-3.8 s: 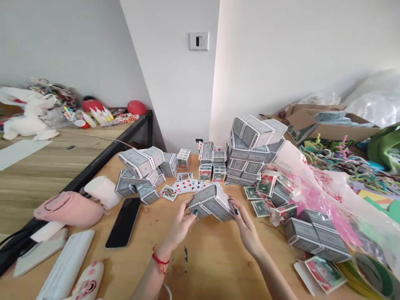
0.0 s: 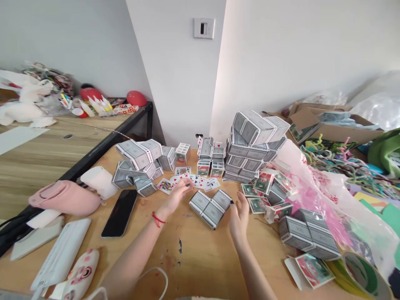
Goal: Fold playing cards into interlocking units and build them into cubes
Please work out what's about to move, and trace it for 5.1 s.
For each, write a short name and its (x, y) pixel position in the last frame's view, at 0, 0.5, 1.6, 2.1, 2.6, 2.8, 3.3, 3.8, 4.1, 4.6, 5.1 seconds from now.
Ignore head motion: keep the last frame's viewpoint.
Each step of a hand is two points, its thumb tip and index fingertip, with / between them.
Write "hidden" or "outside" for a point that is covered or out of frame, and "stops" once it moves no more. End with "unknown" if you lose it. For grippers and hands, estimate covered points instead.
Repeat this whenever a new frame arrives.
L-shaped block of grey folded cards: (211, 208) (212, 211) (205, 218) (204, 218) (207, 220) (208, 222) (184, 193) (127, 150) (124, 146) (120, 145) (120, 145)
left hand: (190, 188)/(192, 186) (206, 199)/(208, 198) (196, 208)/(193, 195) (183, 214)/(181, 204) (195, 228)/(192, 215) (195, 236)/(192, 215) (170, 199)/(168, 185) (108, 156)/(111, 158) (104, 149)/(109, 155) (135, 201)/(126, 196) (157, 203)/(156, 195)
right hand: (232, 207)/(236, 196) (222, 201)/(225, 191) (218, 211)/(214, 206) (236, 227)/(232, 218) unknown

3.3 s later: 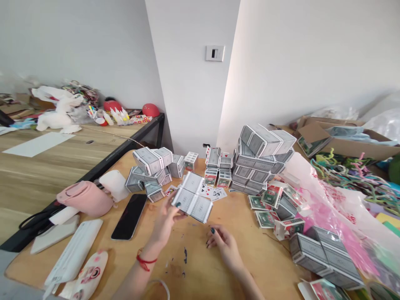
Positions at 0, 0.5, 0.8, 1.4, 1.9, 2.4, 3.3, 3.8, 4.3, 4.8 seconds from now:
L-shaped block of grey folded cards: (193, 199) (144, 155) (141, 151) stops
queen playing card: (170, 192) (170, 192) (170, 192) (170, 192) (170, 192) (171, 192) (184, 179) (192, 171) (204, 181) (207, 193)
six of hearts playing card: hidden hidden hidden hidden hidden hidden hidden hidden (213, 192) (203, 245)
left hand: (179, 203)/(177, 190) (128, 160)/(130, 162) (125, 154)/(128, 159) (145, 204)/(138, 199) (166, 208)/(165, 200) (184, 196)/(188, 189) (179, 193)/(179, 194) (184, 179)/(185, 180) (209, 192)/(209, 192) (207, 200)/(209, 202)
right hand: (217, 229)/(211, 227) (220, 230)/(215, 231) (220, 230)/(215, 231) (220, 229)/(214, 229) (220, 228)/(216, 228) (222, 228)/(217, 228) (222, 227)/(217, 225) (217, 209)/(213, 209) (225, 195)/(216, 197) (217, 196)/(210, 200)

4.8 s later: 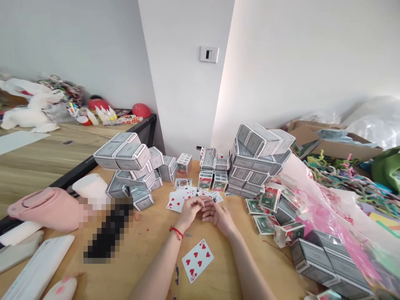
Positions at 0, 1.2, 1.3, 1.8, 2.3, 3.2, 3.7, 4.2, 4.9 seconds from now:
queen playing card: (202, 198) (210, 201) (207, 198) (203, 196) (210, 200) (210, 202) stops
six of hearts playing card: (198, 261) (206, 210) (212, 205) (211, 203) (208, 210) (218, 199) (205, 199) stops
left hand: (202, 207)/(204, 208) (204, 200)/(206, 195) (203, 199)/(203, 194) (205, 202)/(207, 200) (198, 195)/(200, 190) (205, 202)/(200, 207) (203, 201)/(207, 201) (205, 204)/(209, 201) (205, 203)/(204, 205)
right hand: (213, 201)/(205, 206) (210, 205)/(210, 201) (210, 208)/(210, 201) (211, 205)/(209, 204) (211, 205)/(209, 205) (215, 202)/(213, 203) stops

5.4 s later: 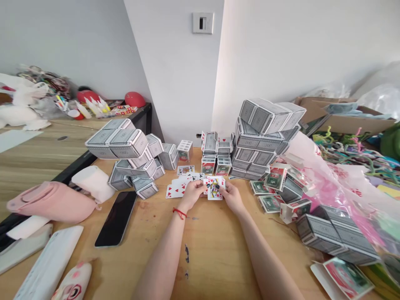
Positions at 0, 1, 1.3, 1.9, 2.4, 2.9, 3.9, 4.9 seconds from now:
six of hearts playing card: (206, 185) (206, 185) (207, 185) (226, 185) (226, 185) (226, 186) (225, 185) (224, 182)

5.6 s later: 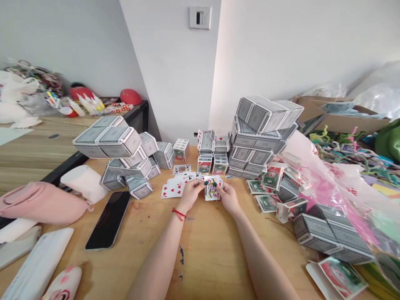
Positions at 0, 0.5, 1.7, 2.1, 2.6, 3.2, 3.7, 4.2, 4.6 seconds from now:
six of hearts playing card: (219, 183) (218, 184) (211, 203) stops
left hand: (206, 184)/(207, 188) (206, 183)/(204, 189) (206, 183)/(201, 192) (210, 185)/(205, 196) (208, 187)/(203, 194) (208, 188)/(200, 194) stops
right hand: (215, 185)/(214, 189) (215, 186)/(215, 193) (210, 193)/(214, 199) (213, 190)/(214, 192) (215, 187)/(215, 188) (213, 185)/(214, 189) (213, 185)/(217, 192) stops

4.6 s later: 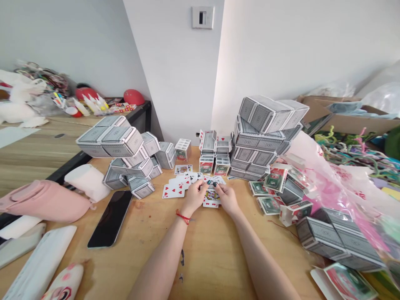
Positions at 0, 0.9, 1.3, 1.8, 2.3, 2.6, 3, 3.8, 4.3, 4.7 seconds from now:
queen playing card: (211, 192) (214, 186) stops
six of hearts playing card: (211, 204) (207, 190) (206, 181) stops
left hand: (208, 184)/(202, 191) (206, 183)/(205, 187) (209, 186)/(207, 190) (209, 185)/(204, 189) (208, 185)/(204, 190) (209, 185)/(203, 191) (209, 185)/(203, 191) (208, 184)/(203, 190) (207, 184)/(202, 191) (205, 184)/(208, 184)
right hand: (215, 185)/(220, 195) (219, 185)/(216, 187) (220, 183)/(218, 184) (219, 185)/(218, 184) (219, 185)/(218, 185) (218, 185)/(218, 186) (218, 185)/(220, 187) stops

